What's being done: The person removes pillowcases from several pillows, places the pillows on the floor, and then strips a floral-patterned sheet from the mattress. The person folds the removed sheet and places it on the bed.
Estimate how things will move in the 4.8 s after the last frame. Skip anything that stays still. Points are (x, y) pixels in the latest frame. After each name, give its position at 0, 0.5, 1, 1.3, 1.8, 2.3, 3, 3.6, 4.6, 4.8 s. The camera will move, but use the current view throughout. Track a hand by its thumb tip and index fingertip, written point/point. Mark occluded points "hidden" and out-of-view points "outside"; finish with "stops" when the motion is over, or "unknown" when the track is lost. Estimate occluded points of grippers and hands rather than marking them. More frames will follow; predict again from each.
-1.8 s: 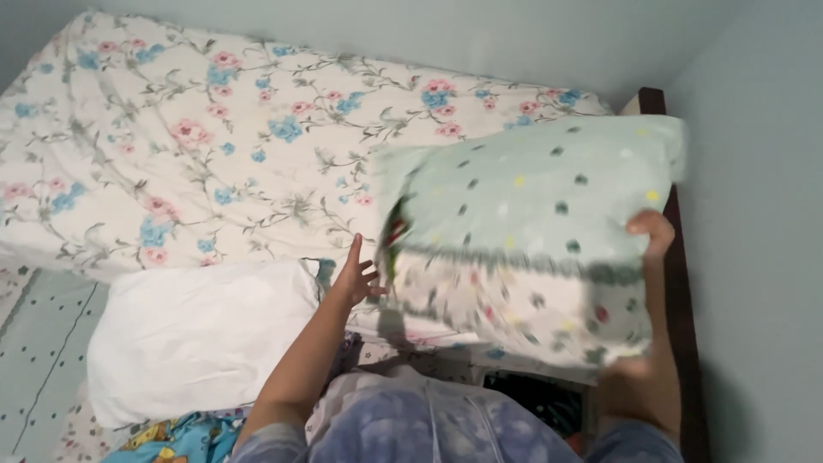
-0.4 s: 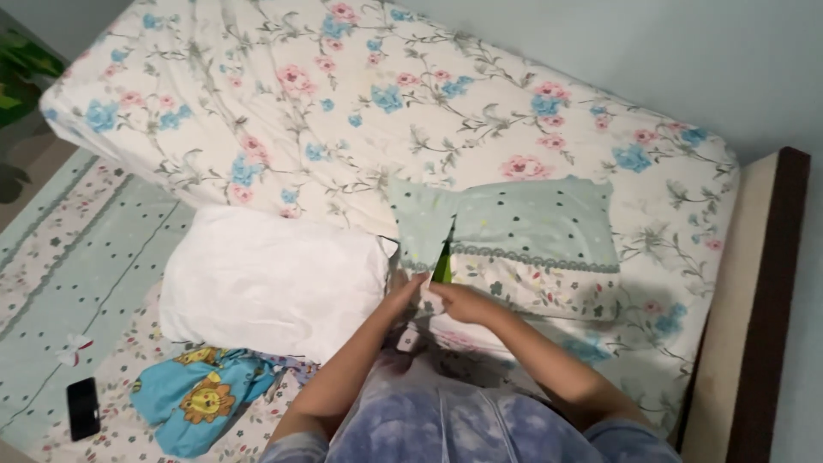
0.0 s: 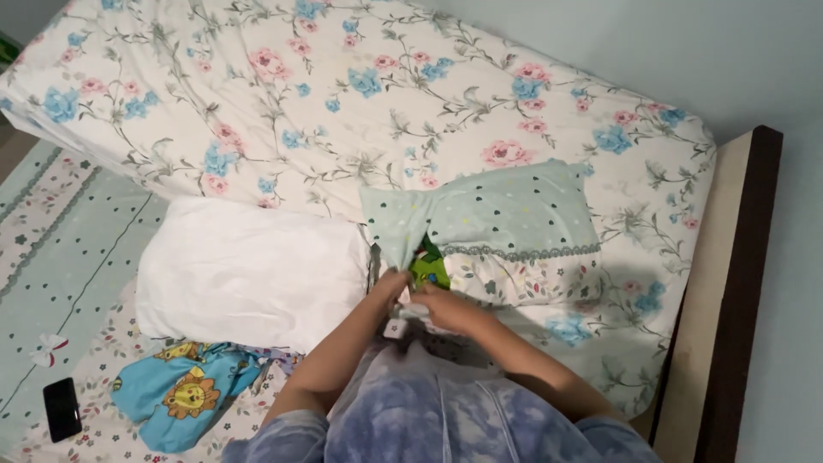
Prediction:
mint dotted and floral pillowcase: (495, 231) (498, 232) (495, 237) (524, 225) (481, 276) (500, 287) (452, 260) (471, 293) (410, 277) (430, 263)
green cartoon frog pillow: (428, 266) (437, 269) (430, 282) (459, 259) (577, 205) (607, 193) (594, 272) (596, 311) (549, 287) (544, 268)
left hand: (413, 277)/(412, 275) (413, 287)/(421, 276) (408, 261)/(388, 217) (381, 189)/(376, 183) (428, 215)/(416, 185) (509, 307)/(508, 296) (452, 215)/(448, 194) (486, 243)/(480, 232) (364, 280)/(356, 269) (393, 283)/(379, 284)
right hand: (433, 310)/(411, 301) (421, 276)/(450, 254) (437, 286)/(433, 263) (507, 267)/(500, 239) (639, 221)/(622, 203) (694, 176)/(683, 155) (715, 256)/(701, 225) (540, 251)/(581, 225) (644, 296)/(675, 289) (543, 295)/(568, 283)

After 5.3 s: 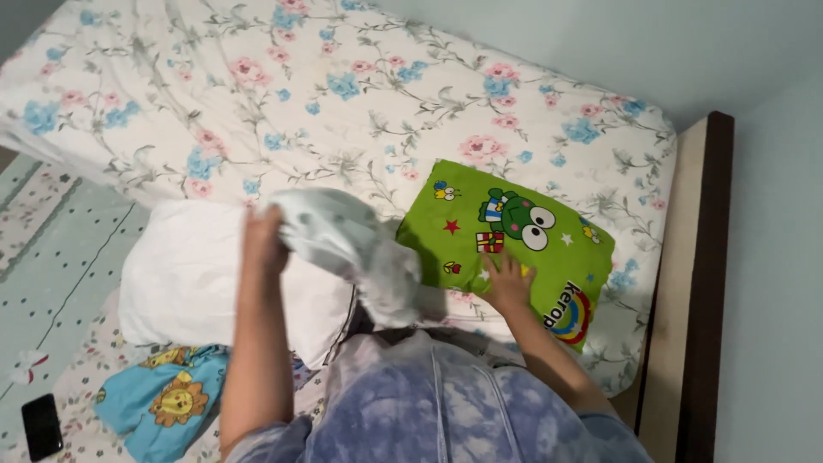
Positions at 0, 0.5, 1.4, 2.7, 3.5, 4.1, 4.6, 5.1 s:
mint dotted and floral pillowcase: (354, 251) (264, 297) (153, 436) (185, 420) stops
green cartoon frog pillow: (508, 244) (495, 244) (223, 273) (233, 273) (198, 295) stops
left hand: (280, 210)/(291, 208) (125, 328)/(128, 296) (136, 439)/(138, 436) (239, 312)/(241, 310) (280, 223)/(262, 203) (420, 314)/(418, 281) (362, 353)/(334, 331) (265, 412)/(225, 408)
right hand: (477, 298)/(485, 253) (514, 229)/(515, 222) (308, 293)/(291, 277) (331, 240)/(356, 232) (349, 283)/(358, 271) (521, 338)/(529, 332) (479, 316)/(483, 301) (394, 314)/(392, 296)

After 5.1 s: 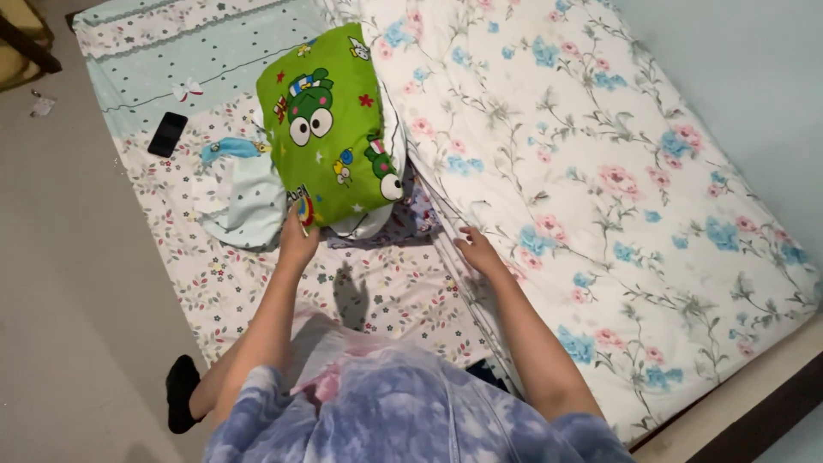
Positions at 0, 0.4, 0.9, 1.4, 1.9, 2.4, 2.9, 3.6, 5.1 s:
green cartoon frog pillow: (328, 129) (328, 129) (328, 119) (300, 133) (279, 263) (315, 309) (309, 308) (307, 306) outside
white pillow: (392, 141) (392, 141) (400, 152) (354, 139) (352, 245) (350, 212) (354, 211) (352, 216) (305, 290)
folded navy blanket with red flowers: (486, 376) (486, 376) (486, 376) (486, 376) (486, 376) (486, 376) (420, 459) outside (478, 442)
left hand: (316, 227)/(294, 201) (308, 204)/(300, 182) (322, 176)/(311, 154) (286, 165)/(295, 174) (219, 258)/(246, 267) (263, 339)/(266, 316) (264, 347)/(262, 317) (260, 348)/(258, 318) (279, 348)/(286, 349)
right hand: (454, 239)/(460, 228) (400, 201)/(412, 187) (358, 173)/(390, 156) (320, 190)/(339, 184) (289, 339)/(297, 338) (344, 444)/(336, 444) outside outside outside

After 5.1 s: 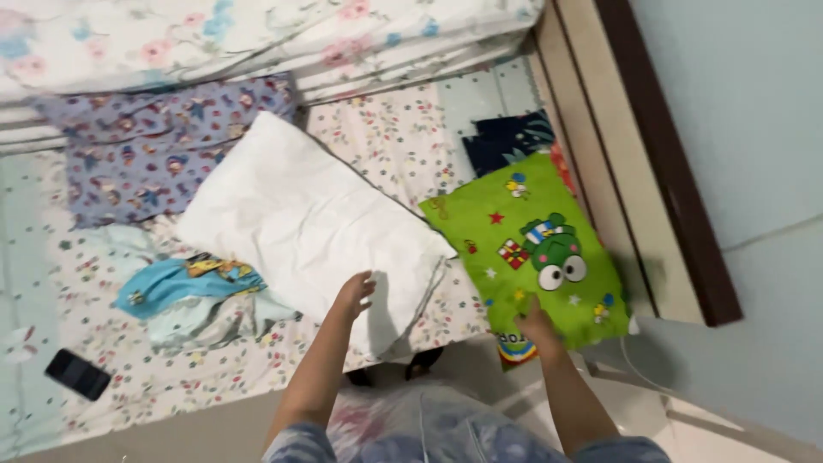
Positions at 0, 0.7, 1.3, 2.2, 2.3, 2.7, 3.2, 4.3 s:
mint dotted and floral pillowcase: (212, 319) (212, 319) (212, 319) (212, 319) (212, 319) (212, 319) (212, 319) (276, 296)
green cartoon frog pillow: (534, 257) (456, 249) stops
white pillow: (315, 231) (308, 227) (527, 224) (544, 224) stops
purple cartoon print pillow: (154, 148) (154, 148) (154, 148) (154, 148) (154, 148) (154, 148) (160, 136) (254, 191)
blue lion print pillowcase: (189, 280) (189, 280) (189, 280) (189, 280) (189, 280) (189, 280) (189, 280) (236, 267)
left hand: (368, 269)/(373, 269) (272, 305)/(278, 311) (416, 230)/(423, 229) (279, 276)/(290, 274) (260, 288)/(275, 290) (219, 325)/(232, 328) (194, 343)/(150, 325) (201, 274)/(204, 264)
right hand: (511, 310)/(527, 285) (359, 260)/(367, 244) (592, 343)/(607, 326) (370, 257)/(377, 250) (345, 245)/(351, 245) (278, 195)/(288, 200) (235, 164)/(246, 172) (332, 211)/(332, 207)

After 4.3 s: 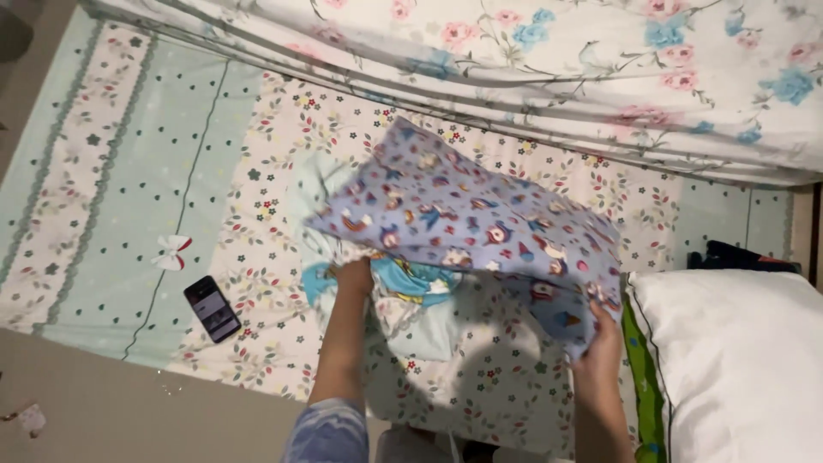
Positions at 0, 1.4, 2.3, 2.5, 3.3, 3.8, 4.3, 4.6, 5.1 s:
mint dotted and floral pillowcase: (414, 319) (551, 441) outside outside outside outside outside outside outside
purple cartoon print pillow: (482, 225) (812, 429) (812, 429) (812, 429) (812, 429) (812, 429) hidden hidden hidden
blue lion print pillowcase: (399, 277) (545, 368) outside outside outside outside outside outside outside
left hand: (365, 270)/(368, 258) (533, 421)/(512, 389) outside/(675, 453) outside outside outside outside outside outside
right hand: (593, 303)/(582, 292) outside outside outside outside outside outside outside outside

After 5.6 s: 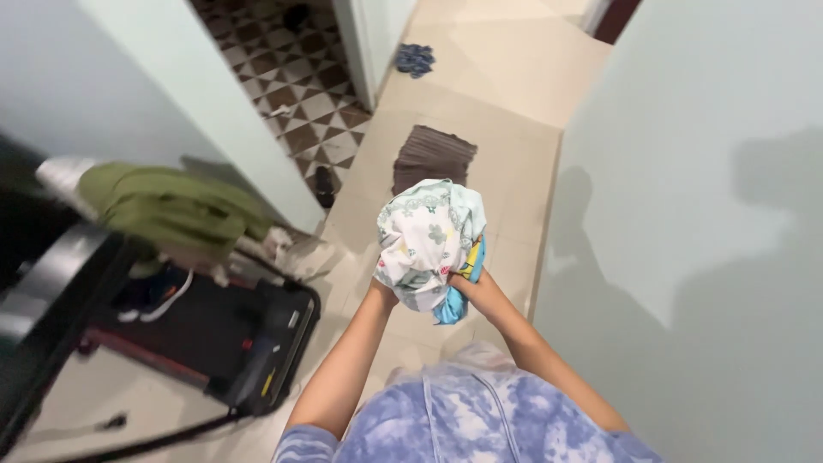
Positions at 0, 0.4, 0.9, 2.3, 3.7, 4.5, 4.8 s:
mint dotted and floral pillowcase: (427, 240) (465, 146) (523, 13) outside outside outside outside
blue lion print pillowcase: (463, 283) (499, 176) (546, 51) outside outside hidden hidden
left hand: (395, 233)/(417, 226) (448, 140)/(464, 142) (445, 47)/(451, 52) outside outside outside outside
right hand: (450, 278)/(446, 261) (487, 161)/(482, 163) (543, 28)/(531, 38) outside outside outside outside

